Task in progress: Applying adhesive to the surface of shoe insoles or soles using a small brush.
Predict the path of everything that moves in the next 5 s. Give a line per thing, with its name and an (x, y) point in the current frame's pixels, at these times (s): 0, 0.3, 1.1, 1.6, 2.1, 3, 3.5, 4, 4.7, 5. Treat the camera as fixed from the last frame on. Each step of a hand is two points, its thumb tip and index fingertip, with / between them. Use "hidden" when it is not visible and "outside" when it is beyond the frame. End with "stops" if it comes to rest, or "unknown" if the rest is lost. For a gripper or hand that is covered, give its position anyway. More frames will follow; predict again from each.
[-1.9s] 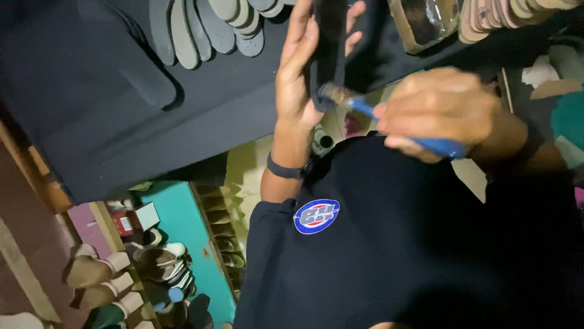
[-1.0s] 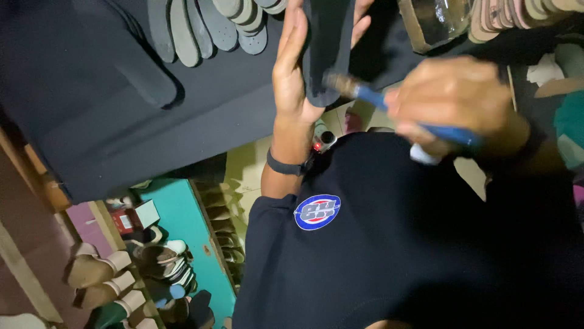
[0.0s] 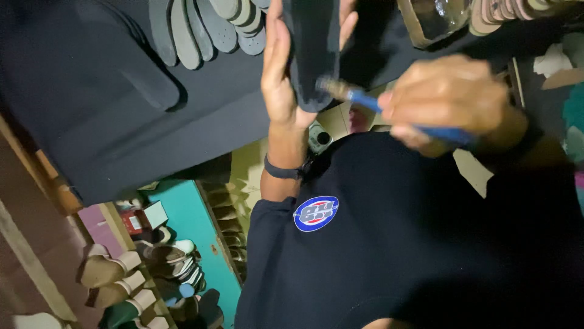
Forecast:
black insole: (312, 27) (322, 29) (318, 41) (317, 45) (322, 47) (341, 53) (346, 49) (349, 51) (347, 42) (358, 48)
blue-handled glue brush: (396, 112) (399, 70) (389, 134) (397, 119) (399, 121) (408, 67) (418, 79) (405, 105) (399, 120) (429, 114)
left hand: (275, 29)/outside (289, 37)/outside (282, 30)/(291, 13) (281, 36)/(291, 21) (287, 40)/(296, 14) (314, 58)/(326, 22) (320, 66)/(334, 28) (321, 69)/(335, 31) (317, 73)/(329, 34) (310, 73)/(332, 55)
right hand: (388, 130)/(390, 114) (388, 100)/(399, 85) (391, 155)/(390, 132) (394, 145)/(395, 124) (393, 141)/(396, 121) (391, 85)/(402, 71) (410, 86)/(417, 76) (396, 116)/(400, 104) (393, 137)/(397, 124) (427, 124)/(428, 110)

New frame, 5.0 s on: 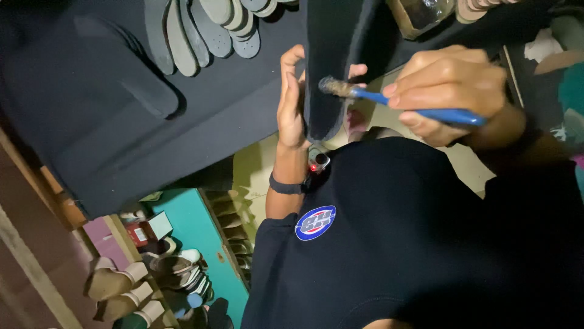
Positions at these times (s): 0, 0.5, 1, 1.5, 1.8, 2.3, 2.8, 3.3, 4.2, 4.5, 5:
black insole: (331, 48) (341, 53) (331, 57) (331, 62) (335, 55) (335, 50) (327, 52) (317, 46) (318, 47) (313, 48) (315, 54)
blue-handled glue brush: (401, 102) (423, 41) (414, 47) (398, 74) (429, 23) (420, 27) (445, 21) (382, 99) (388, 92) (391, 113) (409, 102)
left hand: (289, 76)/(308, 57) (306, 86)/(321, 40) (298, 77)/(312, 34) (297, 75)/(313, 35) (301, 80)/(317, 34) (303, 76)/(322, 30) (291, 75)/(310, 29) (284, 59)/(297, 18) (281, 40)/(300, 10) (273, 30)/(295, 1) (270, 32)/(306, 7)
right hand: (401, 112)/(400, 99) (419, 57)/(423, 45) (404, 58)/(411, 45) (395, 87)/(403, 73) (411, 30)/(423, 17) (399, 58)/(409, 40) (421, 56)/(434, 34) (378, 109)/(381, 99) (386, 102)/(385, 97) (388, 118)/(388, 111) (410, 108)/(409, 98)

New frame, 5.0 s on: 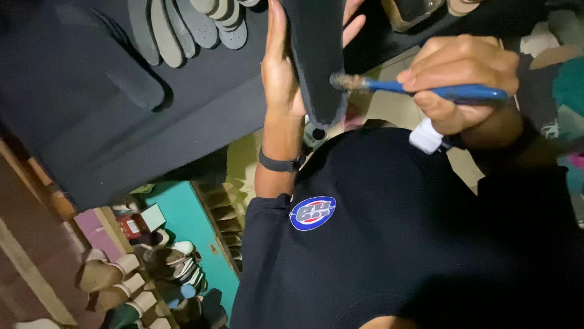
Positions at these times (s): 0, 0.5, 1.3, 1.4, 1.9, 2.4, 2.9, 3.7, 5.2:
black insole: (317, 37) (311, 40) (306, 42) (305, 40) (306, 39) (293, 40) (293, 34) (395, 17) outside
blue-handled glue brush: (418, 89) (399, 81) (383, 94) (380, 107) (377, 90) (443, 28) (442, 5) (424, 2) (424, 2)
left hand: (268, 11)/outside (267, 18)/outside (267, 20)/(283, 0) (267, 19)/outside (270, 18)/outside (245, 22)/(273, 0) (254, 25)/(273, 2) (359, 10)/outside outside
right hand: (418, 95)/(416, 84) (388, 90)/(390, 79) (372, 108)/(373, 94) (368, 122)/(370, 108) (363, 103)/(365, 96) (446, 39)/(455, 24) (433, 10)/outside (437, 102)/(447, 75) outside

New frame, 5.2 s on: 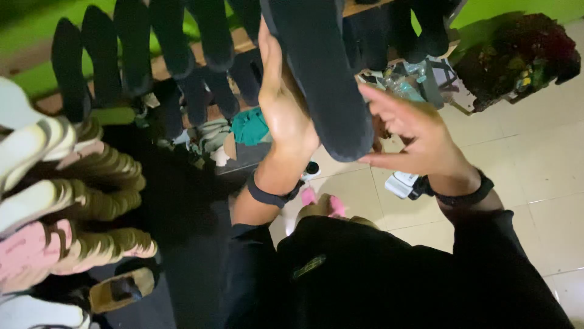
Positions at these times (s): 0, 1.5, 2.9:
black insole: (315, 55) outside hidden
left hand: (272, 47)/(279, 14) (337, 22)/outside outside
right hand: (360, 160)/(363, 88) (398, 3)/outside (298, 143)/(296, 136)

